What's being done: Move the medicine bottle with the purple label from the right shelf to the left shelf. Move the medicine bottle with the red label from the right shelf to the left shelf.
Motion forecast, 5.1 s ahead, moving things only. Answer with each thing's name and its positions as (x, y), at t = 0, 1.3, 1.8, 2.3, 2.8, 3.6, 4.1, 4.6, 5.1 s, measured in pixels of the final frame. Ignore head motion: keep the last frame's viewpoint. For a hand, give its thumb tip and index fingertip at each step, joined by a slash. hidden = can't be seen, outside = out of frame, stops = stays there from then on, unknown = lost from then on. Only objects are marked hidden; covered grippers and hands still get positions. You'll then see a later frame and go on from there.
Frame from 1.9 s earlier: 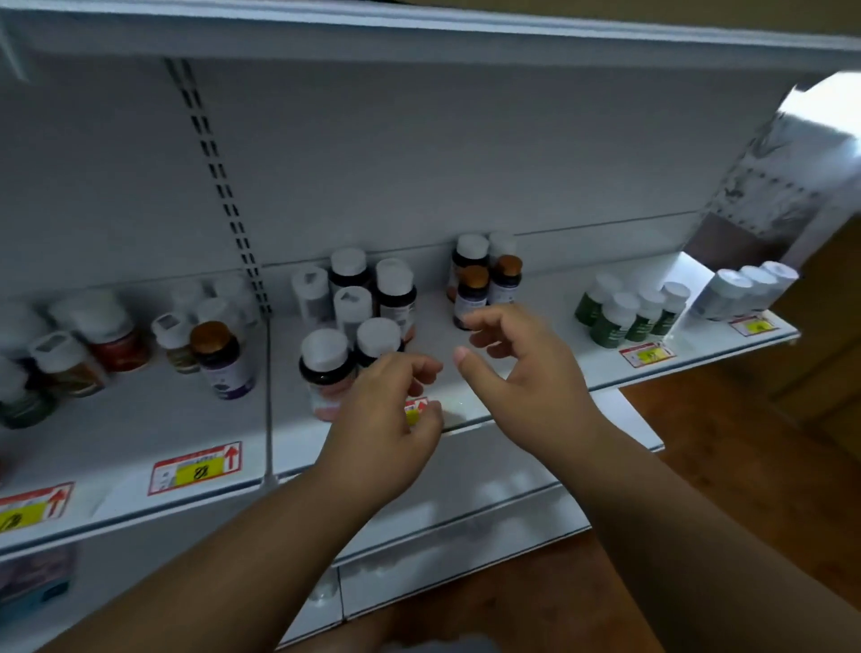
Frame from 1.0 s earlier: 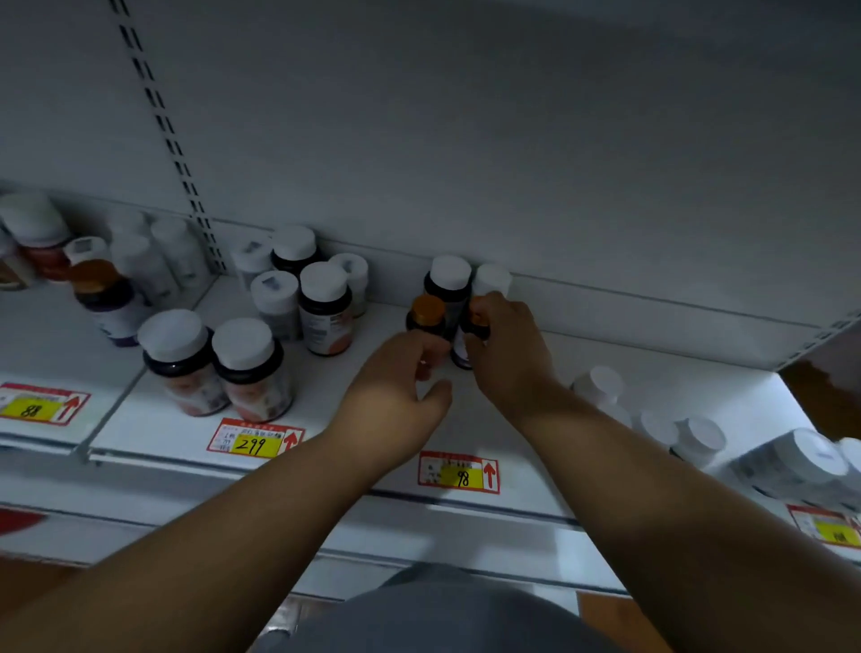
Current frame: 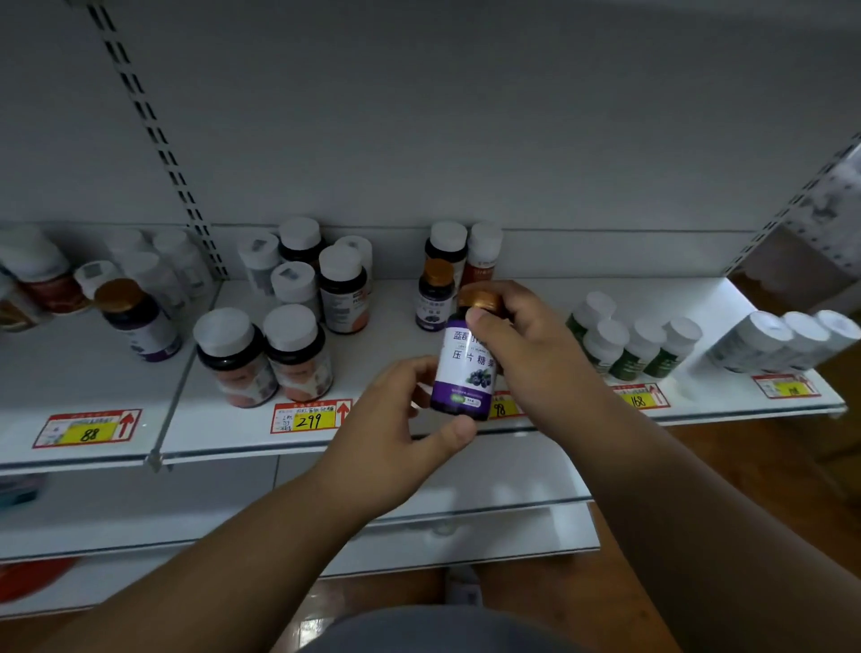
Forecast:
purple-label bottle with orange cap: (435, 295) (435, 295) (483, 308) (488, 355) stops
red-label white bottle: (482, 252) (482, 252) (482, 252) (482, 252) (482, 252) (508, 268) (357, 389) outside outside
left hand: (472, 419)/(452, 358) (451, 368)/(425, 312) (450, 351)/(459, 331) (450, 352)/(456, 332) (453, 347)/(459, 327) (466, 287)/(456, 277) (290, 391)/(331, 374) outside outside
right hand: (473, 308)/(463, 289) (462, 258)/(450, 261) (482, 295)/(490, 279) (488, 354)/(504, 335) (483, 297)/(492, 290) (522, 222)/(512, 205) (324, 327)/(338, 311) outside outside

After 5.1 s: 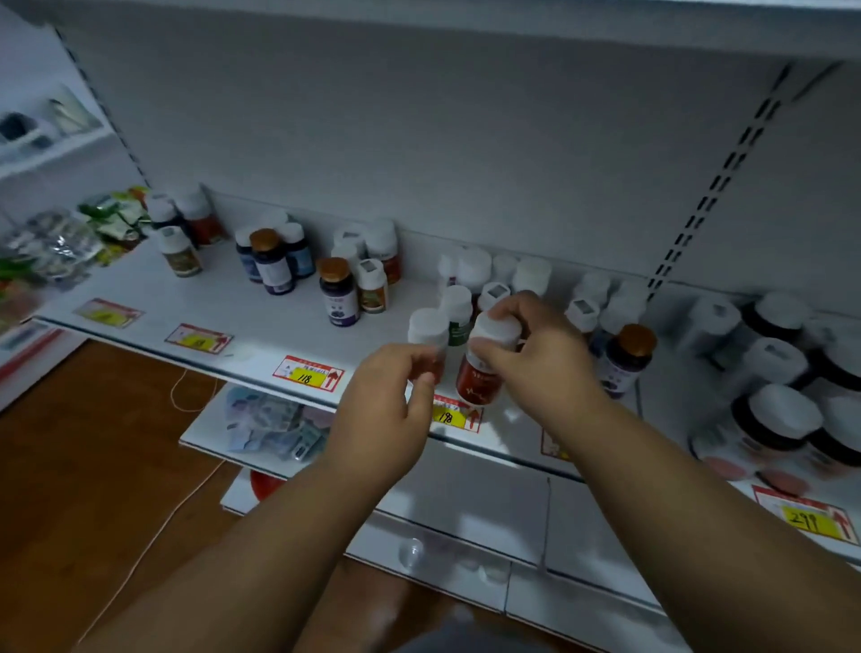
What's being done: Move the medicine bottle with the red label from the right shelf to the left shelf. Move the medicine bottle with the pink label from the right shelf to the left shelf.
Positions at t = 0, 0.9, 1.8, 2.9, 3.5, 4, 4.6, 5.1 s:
red-label white bottle: (486, 359) (459, 354) stops
left hand: (427, 372)/(440, 355) (401, 352)/(421, 332) (705, 473)/(715, 435) outside outside outside outside/(841, 400) outside/(840, 398)
right hand: (473, 341)/(491, 318) (446, 349)/(461, 320) (814, 455)/(837, 429) outside outside outside outside outside

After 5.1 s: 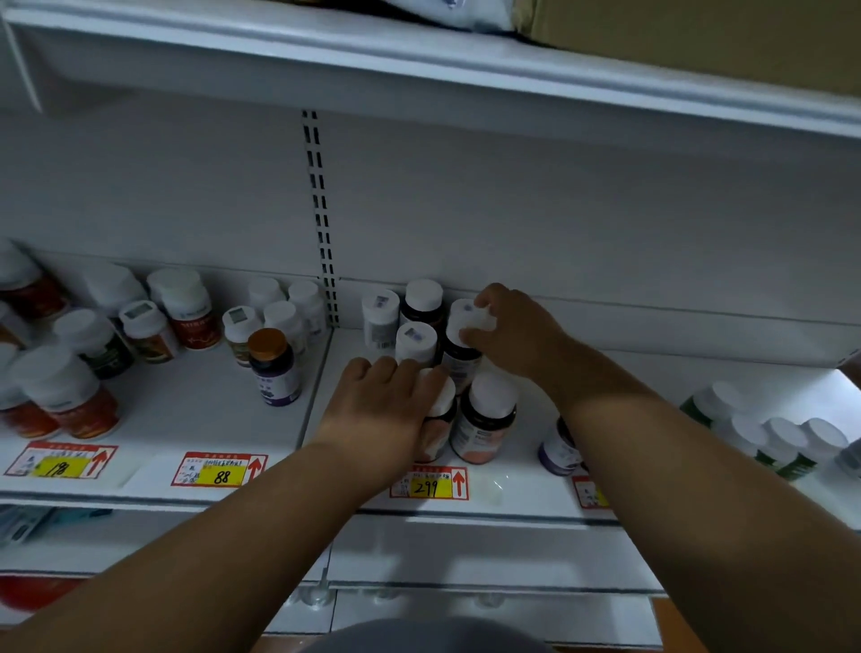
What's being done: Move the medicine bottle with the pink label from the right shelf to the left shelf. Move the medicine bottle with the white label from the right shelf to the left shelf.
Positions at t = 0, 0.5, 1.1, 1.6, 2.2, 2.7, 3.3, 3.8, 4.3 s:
pink-label dark bottle with white cap: (464, 342) (465, 325) (393, 323) (360, 332) (377, 378) (384, 362) stops
white bottle with grey label: (416, 343) (416, 343) (416, 343) (416, 343) (416, 343) (416, 343) (424, 342) (440, 331) (438, 421)
left hand: (438, 409)/(428, 372) (425, 395)/(405, 356) (362, 392)/(329, 335) (384, 444)/(388, 416) (376, 437)/(380, 425) (378, 426)/(391, 397) (378, 401)/(392, 383) (376, 373)/(379, 331) (360, 441)/(378, 423)
right hand: (462, 331)/(477, 305) (460, 305)/(479, 271) (381, 240)/(429, 262) (331, 296)/(360, 279) (349, 358)/(382, 358) (406, 314)/(410, 326) (425, 350)/(436, 333) (464, 289)/(448, 288) (451, 366)/(406, 380)

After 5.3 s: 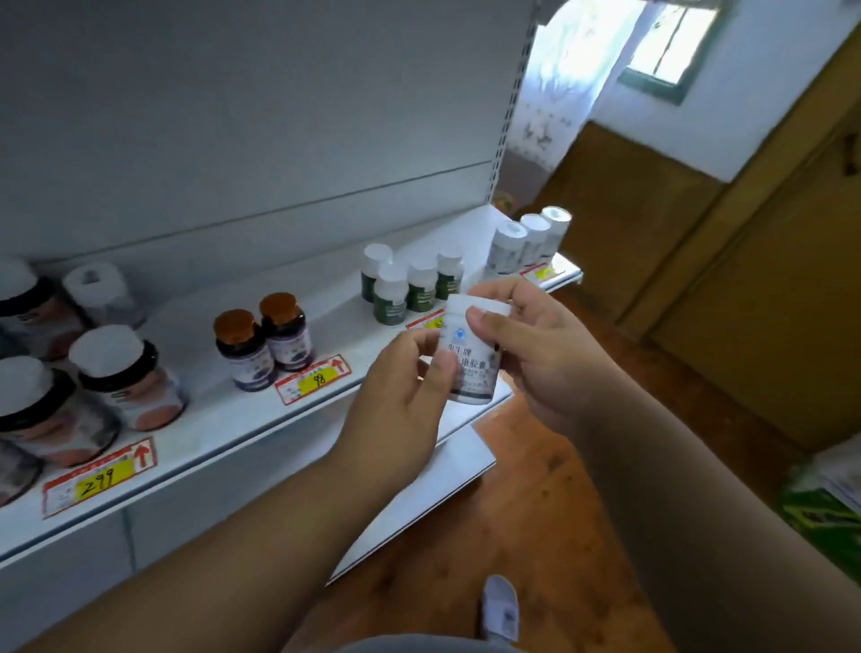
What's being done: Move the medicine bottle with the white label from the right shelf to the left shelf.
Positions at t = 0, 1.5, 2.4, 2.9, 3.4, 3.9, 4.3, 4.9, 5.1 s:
white bottle with grey label: (471, 349) (482, 221) hidden hidden hidden hidden (484, 223) stops
white bottle with grey label: (104, 296) (104, 296) (104, 296) (104, 296) (95, 297) (60, 278) (98, 354) (553, 280) (597, 264)
left hand: (449, 349)/(460, 337) (529, 265)/(520, 231) (507, 254)/(493, 237) (268, 393)/(223, 368) (79, 373)/(50, 362) outside outside/(59, 379) (520, 292)/(510, 286) (582, 265)/(561, 268)
right hand: (467, 313)/(467, 302) (484, 221)/(466, 206) (472, 193)/(453, 182) (204, 314)/(191, 297) (61, 276)/(73, 266) (50, 248)/(64, 238) (30, 325)/(61, 306) (542, 221)/(535, 232) (593, 220)/(583, 219)

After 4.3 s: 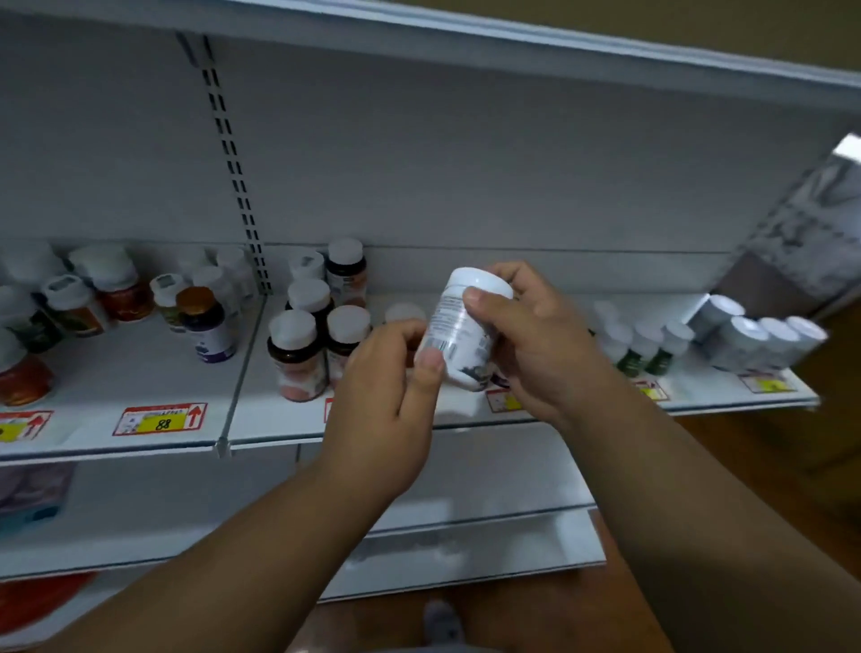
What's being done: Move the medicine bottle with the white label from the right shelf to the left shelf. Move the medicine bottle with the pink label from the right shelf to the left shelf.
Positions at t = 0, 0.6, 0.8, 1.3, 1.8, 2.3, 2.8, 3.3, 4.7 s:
white bottle with grey label: (465, 327) (847, 399) outside (845, 269) (764, 303) (791, 300) (854, 297) hidden hidden
pink-label dark bottle with white cap: (346, 272) (346, 272) (346, 272) (346, 272) (346, 272) (346, 272) (346, 272) (346, 272) (380, 237)
left hand: (431, 344)/(439, 335) (823, 399)/(789, 387) outside/(841, 388) (820, 335)/(780, 292) (796, 324)/(736, 288) (801, 309)/(743, 279) (671, 344)/(643, 326) (402, 353)/(384, 323) (326, 307)/(308, 280)
right hand: (465, 297)/(473, 290) outside/(842, 345) outside (848, 256)/(849, 232) (747, 299)/(728, 291) (756, 286)/(737, 274) (678, 283)/(665, 264) (398, 272)/(392, 260) (356, 170)/(394, 186)

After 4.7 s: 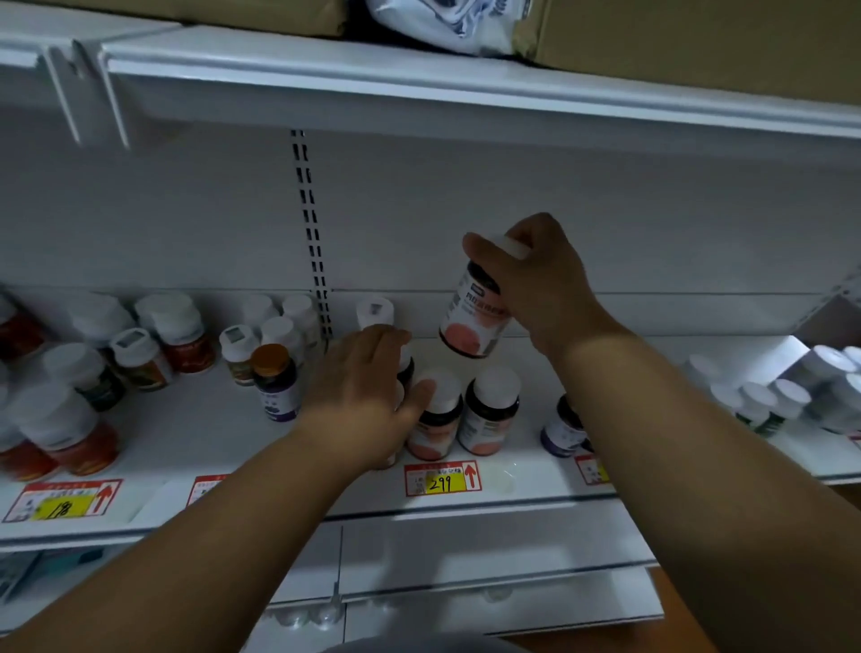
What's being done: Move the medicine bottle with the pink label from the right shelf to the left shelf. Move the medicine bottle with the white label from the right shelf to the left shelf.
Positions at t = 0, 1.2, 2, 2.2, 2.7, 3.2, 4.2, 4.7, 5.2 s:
pink-label dark bottle with white cap: (483, 299) (424, 355) (429, 356) stops
white bottle with gold-trimmed label: (375, 314) (375, 314) (375, 314) (375, 314) (375, 314) (373, 327) (385, 287) (494, 366) (815, 429)
left hand: (429, 381)/(400, 344) (429, 417)/(399, 351) (406, 431)/(401, 326) (408, 429)/(402, 324) (438, 408)/(403, 318) (374, 337)/(357, 302) (369, 338)/(346, 300) (461, 392)/(434, 336) (827, 443)/(725, 379)
right hand: (470, 232)/(506, 247) (411, 352)/(416, 346) (415, 351)/(424, 351) (414, 352)/(420, 346) (425, 334)/(428, 303) (376, 318)/(370, 311) (386, 275)/(392, 246) (468, 298)/(485, 324) (860, 369)/(802, 374)

